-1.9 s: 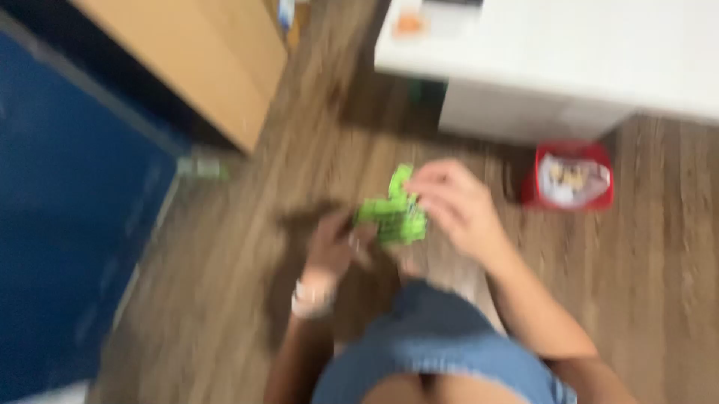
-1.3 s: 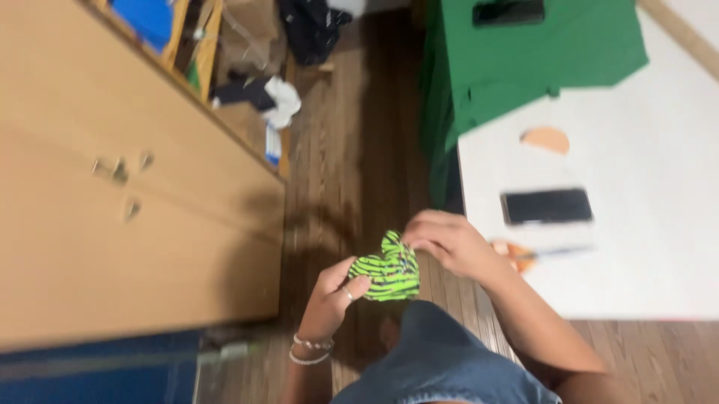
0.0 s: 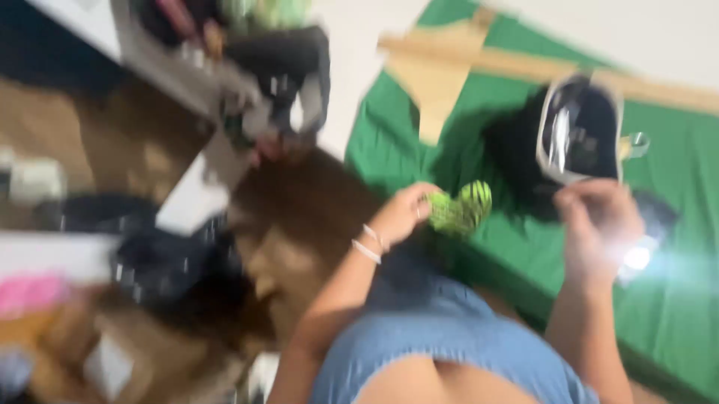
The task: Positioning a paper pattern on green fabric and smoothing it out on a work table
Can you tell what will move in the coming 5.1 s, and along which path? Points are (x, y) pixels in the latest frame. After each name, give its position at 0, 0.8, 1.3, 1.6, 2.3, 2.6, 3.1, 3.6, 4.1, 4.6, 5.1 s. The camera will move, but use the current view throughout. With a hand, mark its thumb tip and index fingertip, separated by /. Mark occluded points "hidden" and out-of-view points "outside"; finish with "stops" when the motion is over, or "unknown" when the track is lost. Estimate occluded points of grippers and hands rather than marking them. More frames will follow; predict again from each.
green zebra-striped heart pincushion: (461, 210) (437, 83) stops
long wooden ruler: (562, 71) (562, 71) (562, 71) (562, 71) (562, 71) (562, 71) (562, 71) (562, 71) (562, 71) (534, 39) outside
tan paper pattern piece: (436, 76) (436, 76) (436, 76) (436, 76) (436, 76) (436, 76) (435, 70) (434, 72) (435, 67) (440, 46) (440, 46)
left hand: (431, 205)/(441, 197) (388, 12)/(400, 7) (405, 19)/(413, 21) (408, 22)/(413, 20) (413, 13)/(406, 6) (418, 16)/(415, 14) (418, 18)/outside (417, 21)/(435, 1) (419, 19)/(436, 4) (397, 49)/(413, 56) (395, 71)/(410, 74)
right hand: (566, 191)/(575, 192) (462, 32)/(467, 33) (434, 18)/(435, 20) (436, 28)/(438, 27) (438, 29)/(440, 29) (437, 28)/(442, 28) (438, 31)/(441, 29) (437, 37)/(440, 34) (431, 33)/(437, 31) (449, 70)/(454, 39) outside

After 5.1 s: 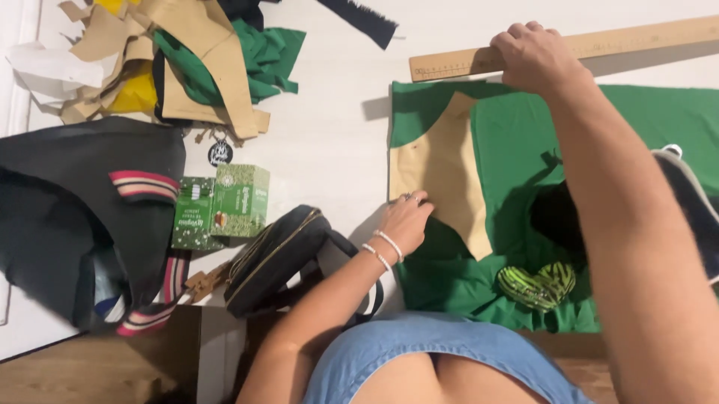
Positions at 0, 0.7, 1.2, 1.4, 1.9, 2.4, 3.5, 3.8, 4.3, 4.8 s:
long wooden ruler: (595, 44) (429, 76) (429, 76) (429, 76) (429, 76) hidden hidden hidden hidden hidden
left hand: (414, 220)/(429, 212) (398, 174)/(421, 156) (396, 179)/(403, 128) (390, 172)/(412, 168) (398, 180)/(407, 185) (375, 175)/(405, 172) (394, 188)/(405, 169) (394, 195)/(404, 169) (396, 187)/(412, 163) (394, 194)/(411, 164)
right hand: (508, 64)/(497, 41) (449, 203)/(434, 185) (426, 231)/(440, 190) (464, 243)/(463, 231) (542, 290)/(544, 276) (560, 287)/(552, 282) (474, 214)/(471, 209) (464, 209)/(466, 204) (478, 194)/(477, 188) (418, 191)/(418, 185)

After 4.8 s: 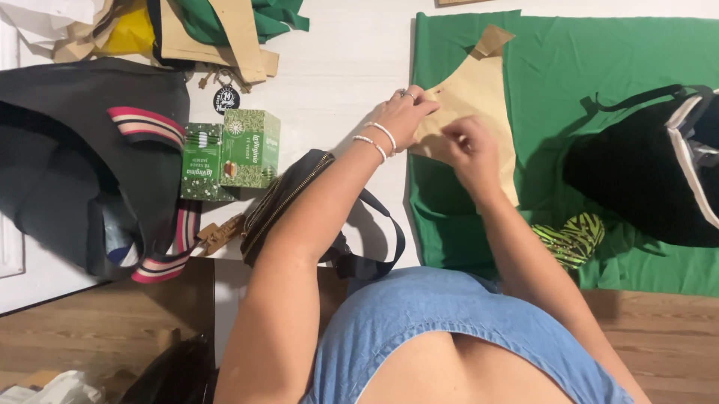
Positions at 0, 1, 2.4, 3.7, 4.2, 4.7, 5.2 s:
left hand: (414, 143)/(435, 109) (411, 134)/(432, 109) (417, 137)/(408, 110) (439, 133)/(408, 98) (412, 137)/(427, 124) (415, 143)/(428, 128) (412, 144)/(427, 127)

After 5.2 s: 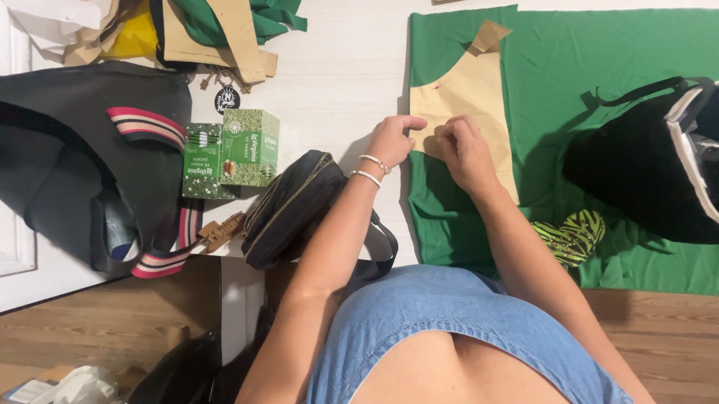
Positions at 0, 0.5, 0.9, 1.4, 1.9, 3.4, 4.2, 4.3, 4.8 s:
left hand: (411, 142)/(425, 125) (410, 140)/(427, 123) (410, 139)/(428, 122) (411, 138)/(427, 122) (413, 142)/(426, 125) (401, 132)/(420, 120) (411, 144)/(415, 110) (410, 145)/(415, 110) (479, 159)/(493, 135)
right hand: (439, 138)/(444, 135) (425, 148)/(434, 143) (427, 148)/(432, 143) (452, 133)/(449, 131) (440, 139)/(442, 138) (427, 137)/(427, 127) (428, 200)/(439, 161) (431, 207)/(443, 167) (437, 210)/(452, 170)

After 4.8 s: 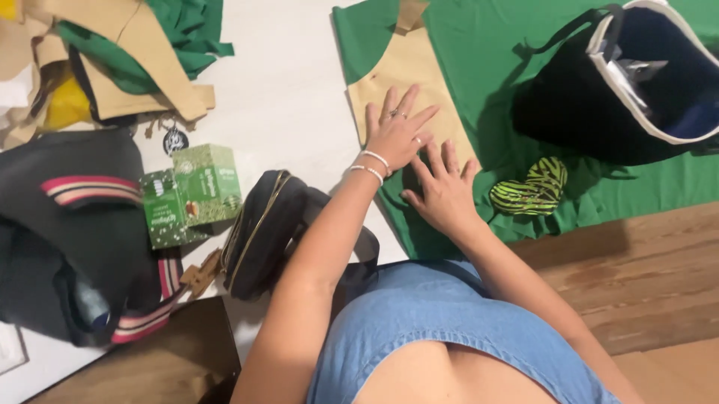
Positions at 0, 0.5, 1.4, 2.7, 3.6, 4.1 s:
left hand: (429, 135)/(437, 108) (444, 157)/(437, 108) (456, 158)/(450, 139) (466, 171)/(449, 145) (456, 159)/(451, 141) (464, 164)/(451, 140)
right hand: (403, 194)/(407, 152) (527, 192)/(525, 182) (554, 178)/(554, 174) (470, 177)/(479, 180) (464, 169)/(474, 171) (486, 179)/(470, 168)

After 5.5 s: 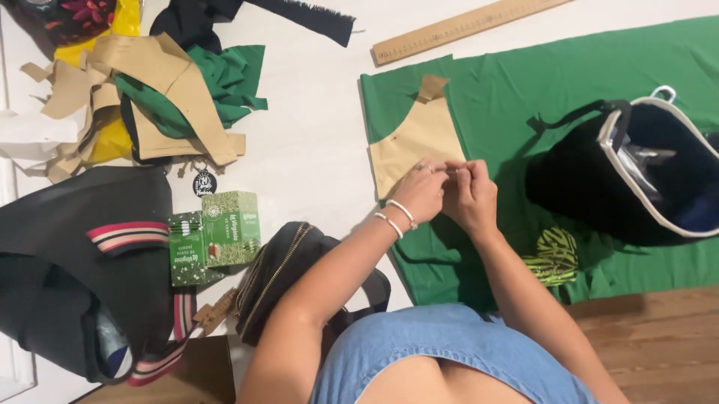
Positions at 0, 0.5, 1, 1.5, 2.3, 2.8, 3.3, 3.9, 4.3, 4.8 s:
left hand: (441, 192)/(448, 182) (429, 93)/(447, 75) (434, 80)/(437, 61) (435, 136)/(439, 110) (443, 110)/(443, 100) (428, 104)/(433, 100) (442, 111)/(443, 82) stops
right hand: (462, 166)/(459, 169) (460, 164)/(456, 169) (458, 163)/(456, 169) (461, 164)/(457, 169) (485, 136)/(494, 132) (434, 78)/(438, 71) (506, 84)/(509, 80) (499, 129)/(506, 116) (494, 126)/(499, 122) (509, 129)/(510, 118)

